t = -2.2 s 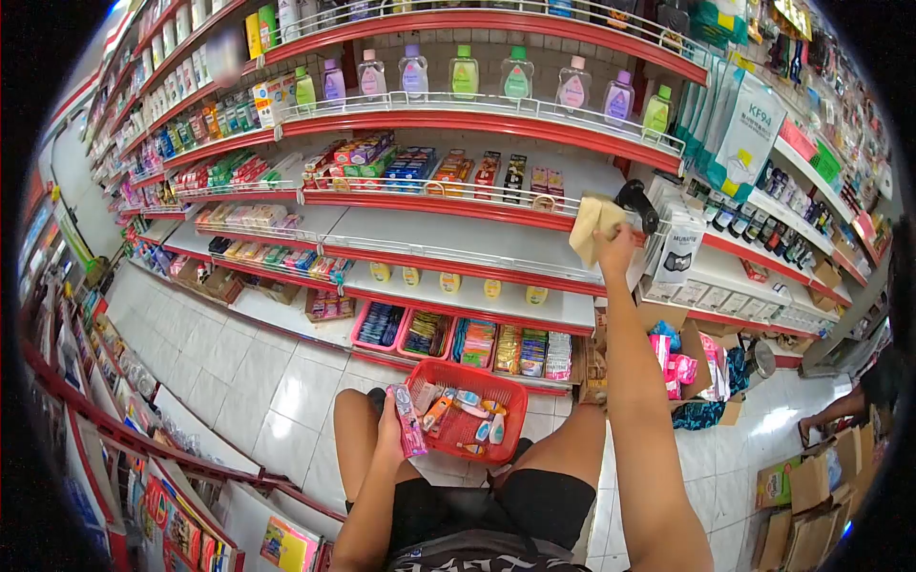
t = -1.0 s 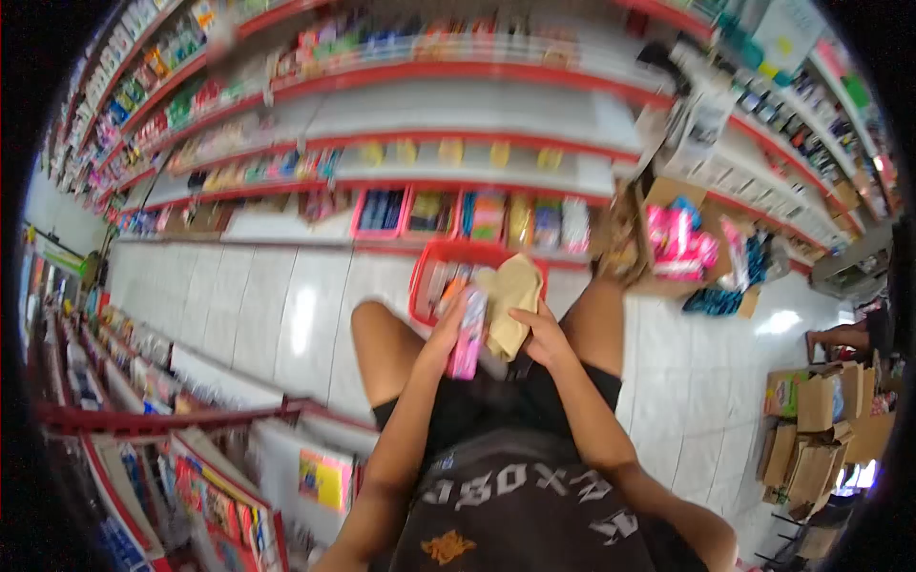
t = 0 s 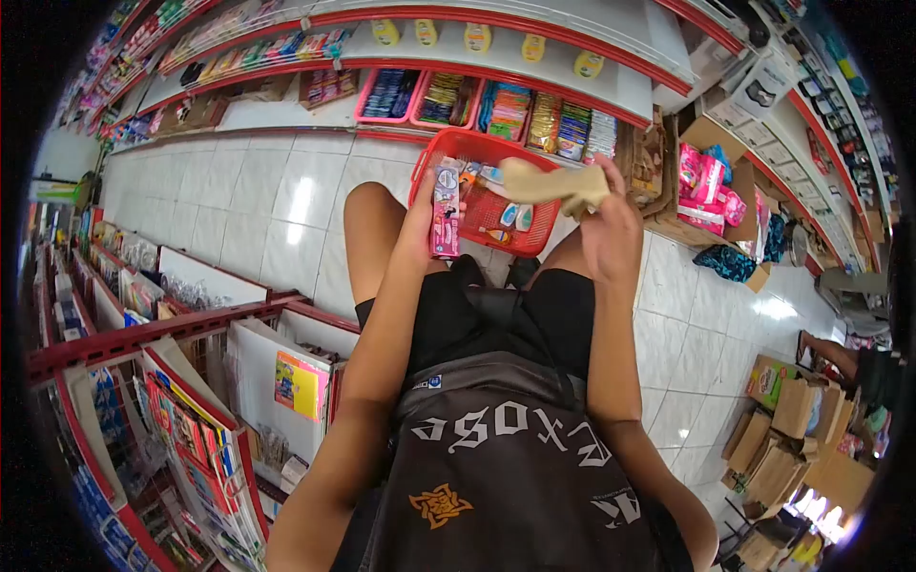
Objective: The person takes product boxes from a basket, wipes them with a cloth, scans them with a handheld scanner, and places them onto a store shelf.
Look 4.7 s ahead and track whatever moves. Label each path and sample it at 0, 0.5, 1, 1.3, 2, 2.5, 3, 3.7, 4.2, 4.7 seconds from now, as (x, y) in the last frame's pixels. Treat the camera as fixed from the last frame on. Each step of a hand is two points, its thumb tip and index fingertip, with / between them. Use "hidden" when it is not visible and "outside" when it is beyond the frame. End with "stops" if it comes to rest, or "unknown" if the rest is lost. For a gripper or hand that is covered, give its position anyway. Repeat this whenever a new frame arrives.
pink toothpaste box: (447, 209) (475, 246) (474, 246) (474, 243) (476, 239) (474, 246) (477, 241) stops
pale yellow cloth: (555, 186) (506, 252) (467, 280) (481, 291) (477, 249) (511, 230) (465, 286) (509, 243) (478, 252) (459, 281)
left hand: (432, 172)/(458, 178) (473, 195)/(494, 202) (479, 198)/(496, 216) (481, 198)/(497, 217) (476, 196)/(496, 212) (478, 203)/(494, 225) (481, 199)/(497, 220) (472, 198)/(486, 220) stops
right hand: (605, 192)/(592, 177) (487, 243)/(485, 215) (478, 274)/(465, 252) (488, 282)/(471, 257) (482, 283)/(472, 263) (499, 244)/(491, 234) (478, 278)/(467, 272) (492, 234)/(481, 225) (486, 261)/(473, 254) (480, 275)/(466, 265)

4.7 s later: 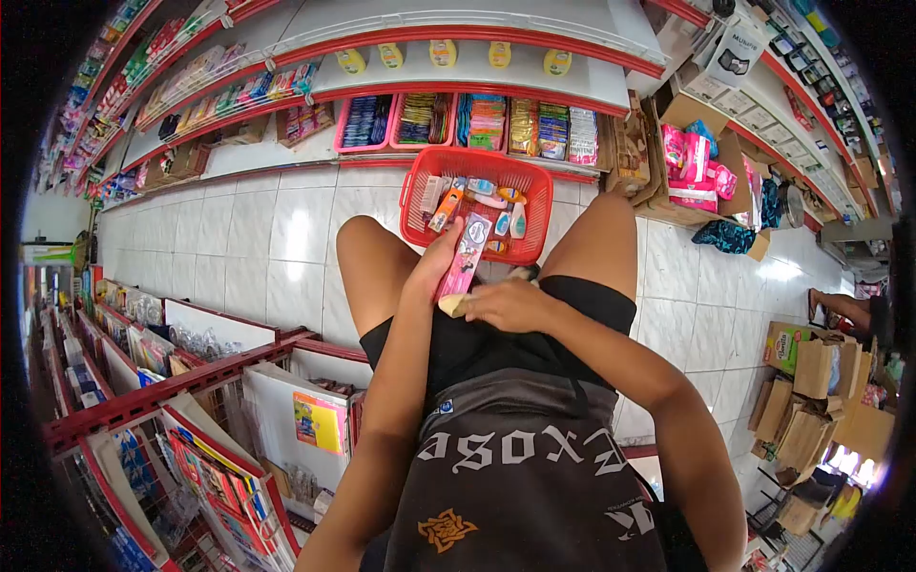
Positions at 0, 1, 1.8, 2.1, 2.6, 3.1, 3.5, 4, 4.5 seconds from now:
pale yellow cloth: (458, 305) (496, 243) (471, 273) (467, 276) (471, 260) (490, 249) (466, 302) (482, 248) (505, 244)
right hand: (478, 296)/(462, 288) (484, 260)/(477, 255) (484, 285)/(469, 272) (482, 282)/(470, 277) (483, 273)/(472, 267) (479, 258)/(471, 249) (471, 302)/(459, 283) (484, 263)/(482, 258) (493, 263)/(488, 252)

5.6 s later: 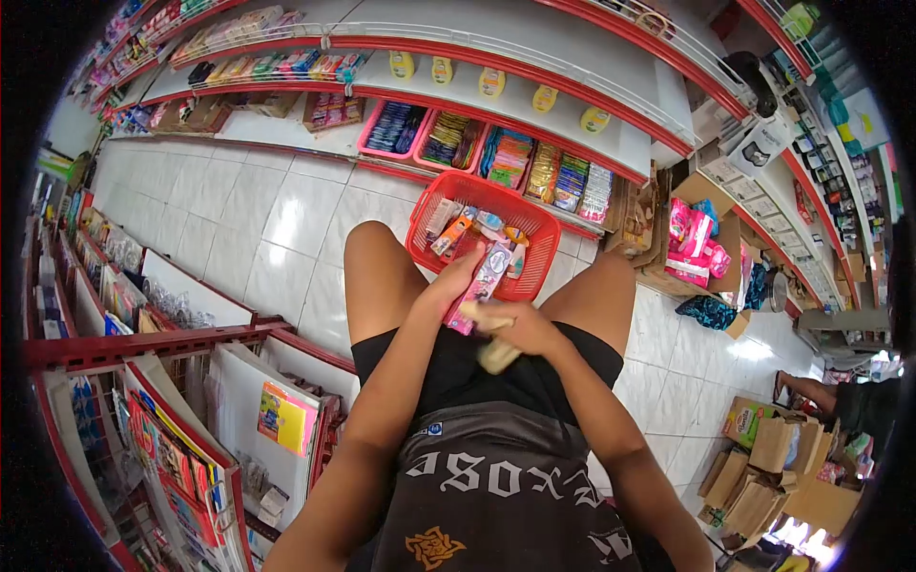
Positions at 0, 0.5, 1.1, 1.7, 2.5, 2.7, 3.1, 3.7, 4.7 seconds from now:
pale yellow cloth: (491, 332) (495, 298) (509, 287) (503, 316) (490, 297) (493, 326) (483, 319) (491, 322) (498, 305)
right hand: (487, 317)/(478, 300) (488, 310)/(482, 295) (492, 289)/(492, 274) (491, 299)/(486, 281) (489, 311)/(480, 298) (487, 325)/(475, 309) (487, 314)/(476, 304) (477, 323)/(468, 311) (487, 303)/(476, 292)

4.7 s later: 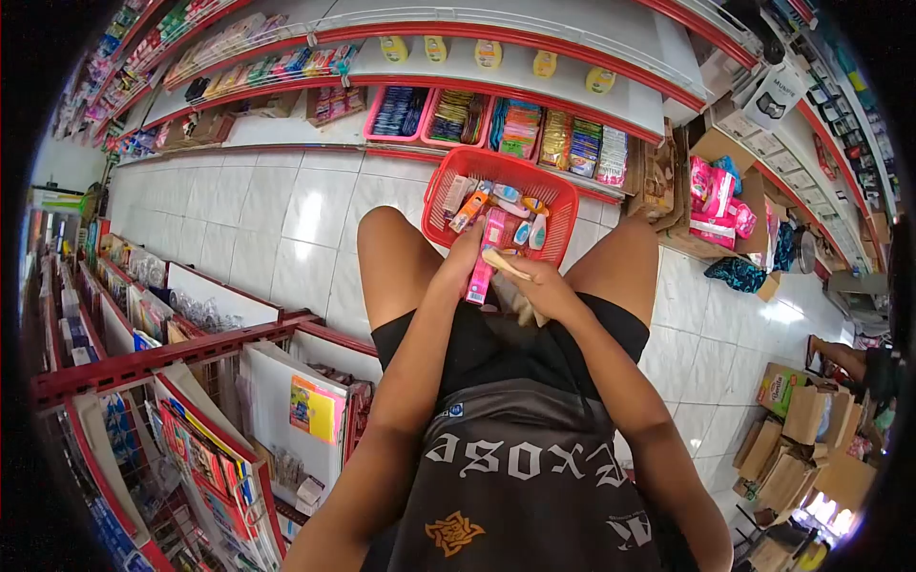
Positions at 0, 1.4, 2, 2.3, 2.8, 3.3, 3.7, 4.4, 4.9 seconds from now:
pink toothpaste box: (485, 256) (539, 275) (538, 555) outside outside (566, 526) (566, 530) (545, 519) (517, 500)
pale yellow cloth: (514, 280) (549, 345) (588, 539) (572, 564) (556, 552) (629, 489) (676, 476) (578, 531) (633, 516)
left hand: (480, 215)/(499, 230) (537, 217)/(575, 219) outside/(664, 527) outside outside (559, 567)/(674, 456) (573, 556)/(670, 468) (546, 535)/(629, 458) (465, 502)/(589, 442)
right hand: (503, 278)/(491, 268) (547, 337)/(542, 304) (571, 526)/(532, 564) (563, 545)/outside (581, 530)/(546, 571) (582, 502)/(595, 478) (633, 490)/(626, 473) (580, 511)/(543, 521) (601, 529)/(580, 505)

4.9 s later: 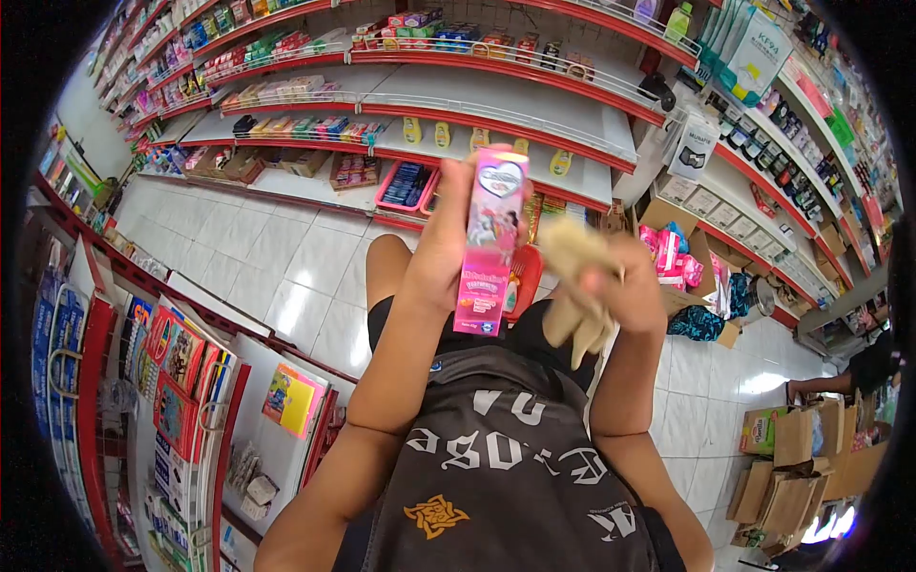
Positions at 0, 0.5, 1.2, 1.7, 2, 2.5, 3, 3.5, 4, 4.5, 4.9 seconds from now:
pink toothpaste box: (490, 240) (482, 236) (479, 247) (519, 280) (525, 286) (519, 286) (469, 229) (466, 232) (470, 211) (509, 243) (503, 250)
pale yellow cloth: (580, 279) (560, 271) (484, 354) (597, 272) (574, 258) (576, 241) (529, 317) (510, 315) (532, 324) (547, 214) (543, 261)
left hand: (465, 161)/(510, 150) (462, 160)/(504, 167) (470, 174)/(509, 168) (536, 240)/(558, 199) (544, 258)/(557, 199) (534, 251)/(545, 201) (429, 170)/(474, 178) (426, 175)/(467, 184) (418, 164)/(437, 144) (487, 183)/(511, 139) (485, 188)/(516, 151)
right hand: (561, 302)/(536, 277) (554, 268)/(538, 262) (496, 338)/(464, 326) (591, 268)/(590, 233) (532, 308)/(558, 233) (528, 291)/(568, 237) (525, 357)/(520, 293) (487, 328)/(513, 277) (568, 279)/(541, 253) (534, 192)/(529, 174) (525, 224)/(522, 213)

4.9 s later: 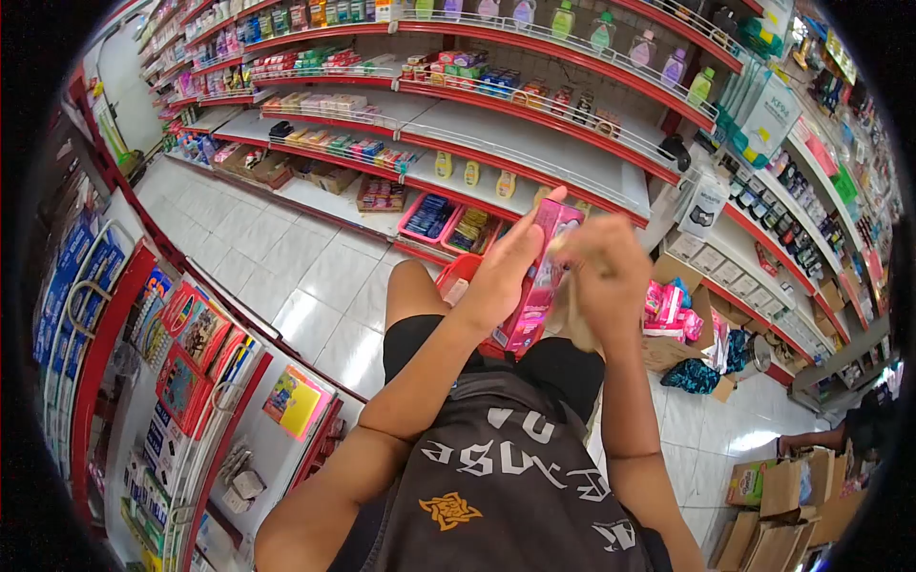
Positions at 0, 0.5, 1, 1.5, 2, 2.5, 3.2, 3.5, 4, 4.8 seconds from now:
pink toothpaste box: (538, 277) (544, 280) (538, 269) (521, 262) (533, 281) (533, 286) (534, 285) (536, 262) (544, 255) (525, 274)
pale yellow cloth: (571, 289) (587, 265) (565, 308) (546, 324) (562, 301) (578, 273) (576, 270) (589, 272) (599, 297) (564, 281)
left hand: (532, 223)/(556, 196) (542, 226)/(558, 194) (537, 226)/(534, 194) (524, 221)/(520, 194) (513, 218)/(534, 210) (521, 224)/(540, 216) (526, 226)/(543, 215) (535, 238)/(536, 211) (551, 258)/(534, 209) (494, 218)/(533, 215)
right hand: (559, 257)/(559, 247) (569, 248)/(576, 241) (550, 291)/(549, 282) (538, 307)/(531, 295) (542, 289)/(546, 273) (561, 236)/(569, 223) (558, 232)/(567, 222) (577, 227)/(583, 217) (577, 261)/(576, 246) (547, 244)/(548, 228)

